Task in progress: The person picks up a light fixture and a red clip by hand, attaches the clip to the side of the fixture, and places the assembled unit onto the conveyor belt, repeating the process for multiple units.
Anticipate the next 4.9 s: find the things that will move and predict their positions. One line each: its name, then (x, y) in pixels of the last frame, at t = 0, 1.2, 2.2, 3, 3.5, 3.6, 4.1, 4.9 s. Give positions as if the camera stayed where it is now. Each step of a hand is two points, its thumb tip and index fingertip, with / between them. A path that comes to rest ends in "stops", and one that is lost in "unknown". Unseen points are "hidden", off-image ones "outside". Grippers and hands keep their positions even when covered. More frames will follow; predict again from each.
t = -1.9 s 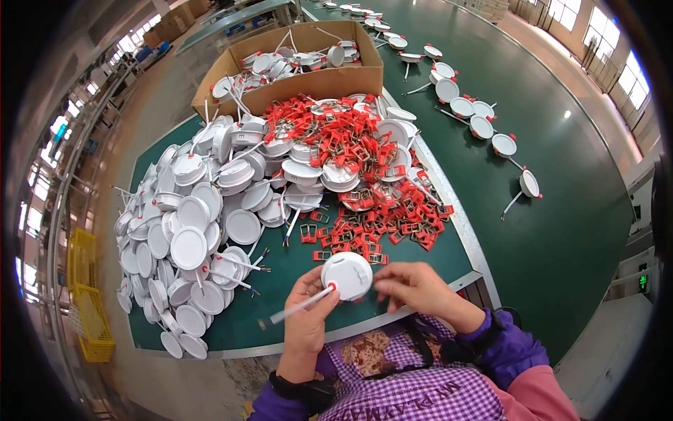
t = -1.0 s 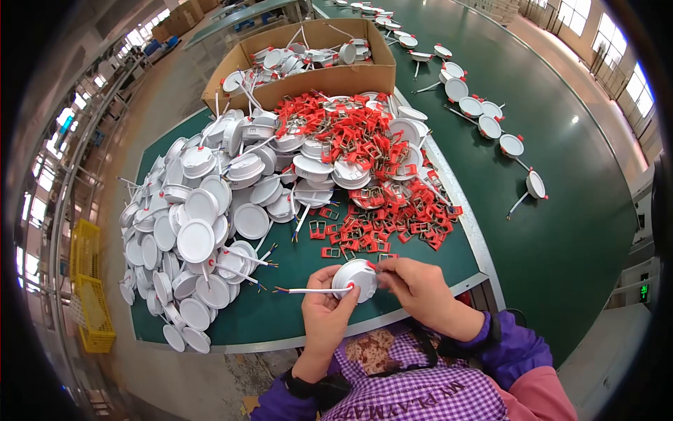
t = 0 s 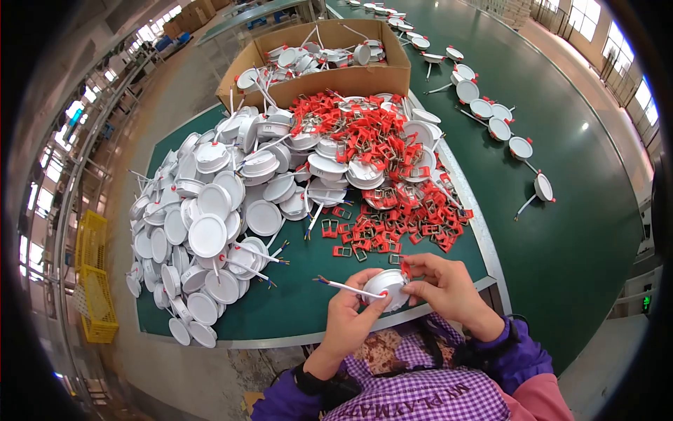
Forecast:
white round light fixture: (386, 290) (517, 178) stops
white round light fixture: (327, 191) (370, 251) (343, 280) (361, 284) (362, 293) (362, 302) (349, 306) (329, 308)
red spring clip: hidden hidden (395, 271) (380, 272) (382, 277) (383, 287) (369, 292) (349, 312)
left hand: (389, 298)/(380, 270) (330, 293)/(349, 299) (344, 286)/(335, 267) (372, 291)/(361, 276) (370, 302)/(361, 284) (370, 312)/(363, 294) (358, 314)/(351, 298) (321, 321)/(329, 293)
right hand: (407, 286)/(403, 262) (372, 267)/(379, 228) (396, 277)/(403, 272) (389, 288)/(386, 277) (392, 292)/(391, 264) (388, 303)/(386, 277) (385, 285)/(381, 268) (366, 272)/(370, 264)

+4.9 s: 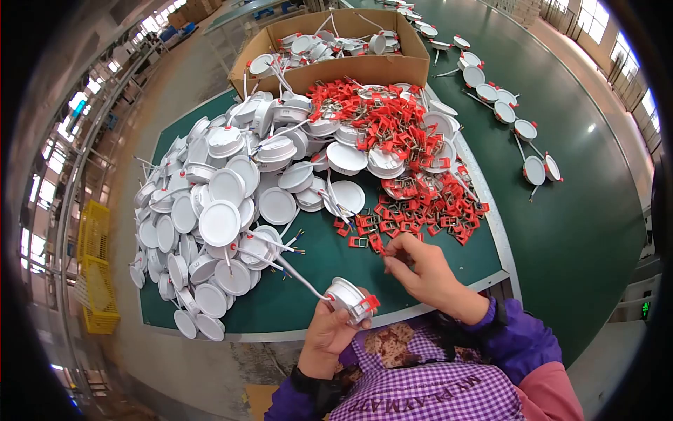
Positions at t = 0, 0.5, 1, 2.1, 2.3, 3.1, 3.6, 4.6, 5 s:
white round light fixture: (348, 300) (371, 292) (368, 289) (373, 278) (373, 280) (414, 283) (424, 300) (372, 278) (368, 288)
red spring clip: (369, 304) (361, 305) (359, 298) hidden hidden hidden hidden (345, 252) (347, 259)
red spring clip: (386, 254) (380, 280) (377, 276) (385, 262) (388, 261) (403, 271) (398, 277) hidden hidden
left hand: (342, 314)/(348, 285) (336, 314)/(353, 293) (334, 308)/(352, 287) (387, 283)/(376, 269) (389, 282)/(379, 266) (392, 295)/(391, 279) (397, 307)/(389, 294) (357, 276)/(354, 265) (354, 282)/(358, 262)
right hand: (387, 262)/(391, 254) (392, 284)/(392, 280) (389, 283)/(390, 280) (406, 294)/(398, 268) (409, 291)/(398, 265) (409, 289)/(404, 261) (415, 300)/(404, 293) (388, 297)/(395, 279) (385, 302)/(388, 303)

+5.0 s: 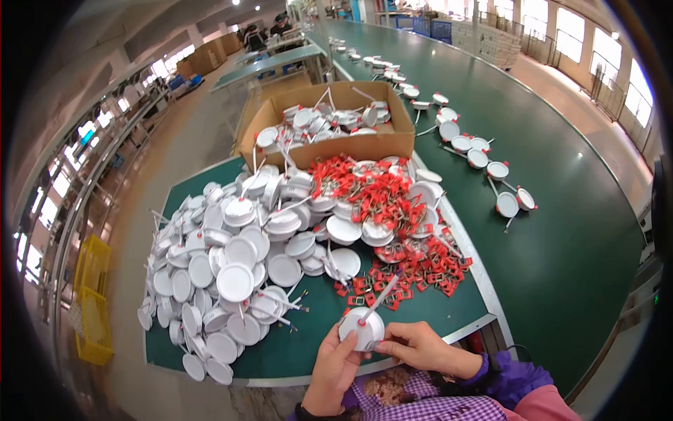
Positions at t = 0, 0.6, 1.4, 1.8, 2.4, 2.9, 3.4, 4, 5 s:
white round light fixture: (361, 329) (436, 267) (541, 208) stops
white round light fixture: (344, 263) (344, 263) (364, 290) (368, 300) (364, 302) (365, 314) (392, 328) (395, 311) (403, 312)
red spring clip: hidden hidden hidden hidden hidden hidden (396, 292) (416, 298) (421, 297)
left hand: (352, 331)/(355, 315) (350, 308)/(339, 293) (347, 307)/(352, 288) (355, 319)/(362, 304) (352, 319)/(347, 301) (359, 329)/(355, 313) (383, 339)/(382, 321) (398, 321)/(389, 307) (408, 326)/(399, 309)
right hand: (378, 346)/(382, 347) (458, 277)/(452, 281) (404, 313)/(400, 304) (400, 321)/(399, 310) (406, 318)/(402, 312) (422, 301)/(422, 294) (408, 312)/(405, 303) (425, 305)/(426, 298) (428, 309)/(429, 300)

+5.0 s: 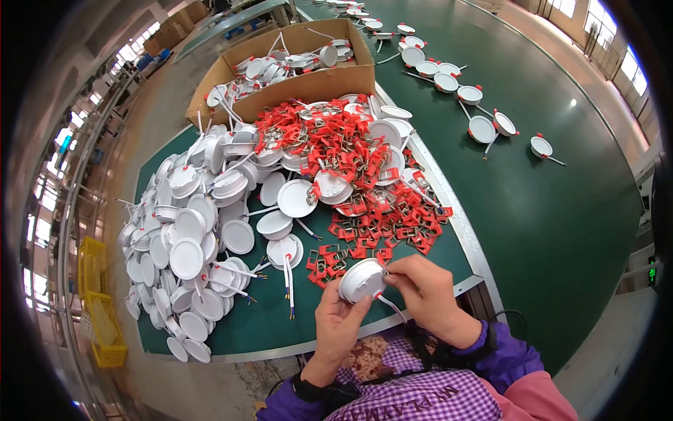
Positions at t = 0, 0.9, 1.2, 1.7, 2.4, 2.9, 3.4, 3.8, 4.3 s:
white round light fixture: (362, 281) (348, 324) (349, 321) (348, 300) (345, 282) (349, 285) (356, 299) (483, 189) (522, 163)
red spring clip: (382, 263) (356, 307) (339, 305) hidden hidden hidden (342, 312) (464, 193) hidden
red spring clip: hidden hidden hidden (385, 248) (368, 270) (372, 267) (384, 277) hidden hidden
left hand: (369, 298)/(358, 277) (364, 328)/(356, 295) (349, 317)/(339, 294) (346, 306)/(341, 287) (356, 292)/(342, 278) (360, 296)/(350, 280) (367, 308)/(357, 283) (337, 273)/(313, 219) (306, 225)/(304, 189)
right hand: (391, 278)/(392, 268) (384, 271)/(380, 259) (382, 264)/(382, 258) (388, 257)/(384, 248) (376, 286)/(377, 275) (379, 282)/(381, 272) (387, 293)/(383, 264) (502, 190)/(503, 178) (401, 270)/(397, 261)

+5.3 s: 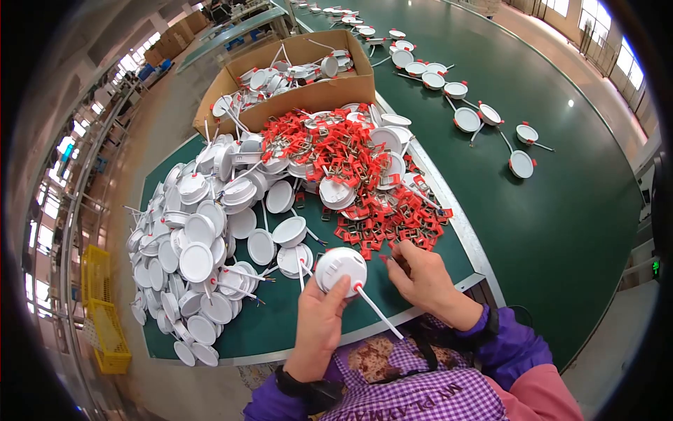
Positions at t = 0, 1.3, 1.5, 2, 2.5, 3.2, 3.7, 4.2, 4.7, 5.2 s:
white round light fixture: (341, 272) (385, 299) (383, 308) (364, 333) (363, 335) (373, 315) (391, 326) (398, 268) (396, 252) (391, 264)
red spring clip: (385, 259) (404, 280) (397, 290) (378, 315) (379, 311) (370, 286) hidden hidden hidden hidden
red spring clip: hidden hidden hidden hidden hidden (403, 256) (391, 253) (421, 239) (407, 253) (410, 255)
left hand: (345, 277)/(340, 259) (399, 303)/(392, 286) (403, 310)/(396, 295) (382, 331)/(380, 311) (378, 320)/(379, 307) (383, 301)/(374, 275) (410, 313)/(405, 291) (393, 276)/(383, 268) (389, 275)/(378, 259) (393, 285)/(381, 266)
right hand: (390, 264)/(398, 258) (412, 292)/(406, 265) (406, 306)/(399, 276) (364, 279)/(360, 265) (354, 269)/(350, 261) (405, 250)/(404, 249) (403, 238)/(401, 239) (422, 244)/(424, 239) (412, 271)/(415, 262) (414, 271)/(418, 254)

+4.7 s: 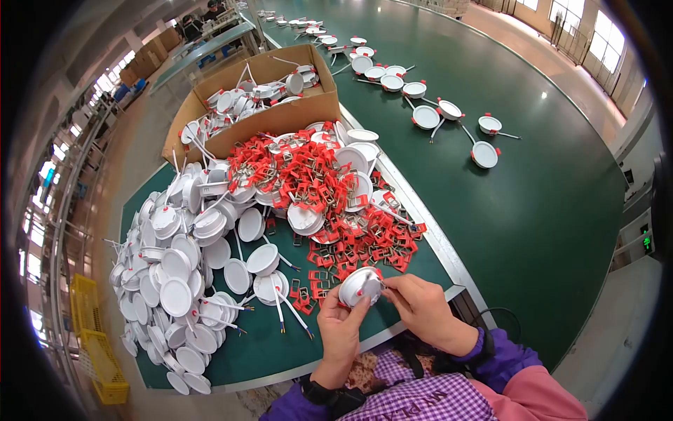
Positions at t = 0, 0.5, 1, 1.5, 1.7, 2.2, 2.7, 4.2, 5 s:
white round light fixture: (361, 287) (350, 305) (348, 312) (518, 190) stops
white round light fixture: (263, 259) (263, 259) (263, 259) (268, 257) (269, 254) (263, 276) (307, 291) (293, 328) (305, 304)
red spring clip: hidden hidden hidden hidden hidden hidden (327, 280) (285, 308) hidden
left hand: (364, 298)/(352, 283) (368, 309)/(355, 290) (371, 324)/(362, 298) (279, 268)/(263, 243) (274, 268)/(267, 249) (262, 293)/(249, 279) (315, 302)/(296, 289) (298, 331)/(284, 298) (294, 314)/(286, 291)
right hand: (386, 294)/(389, 285) (388, 294)/(390, 277) (390, 295)/(383, 277) (376, 276)/(371, 265) (342, 276)/(342, 267) (343, 279)/(338, 270) (341, 288)/(341, 276) (337, 285)/(329, 269) (342, 284)/(344, 276)

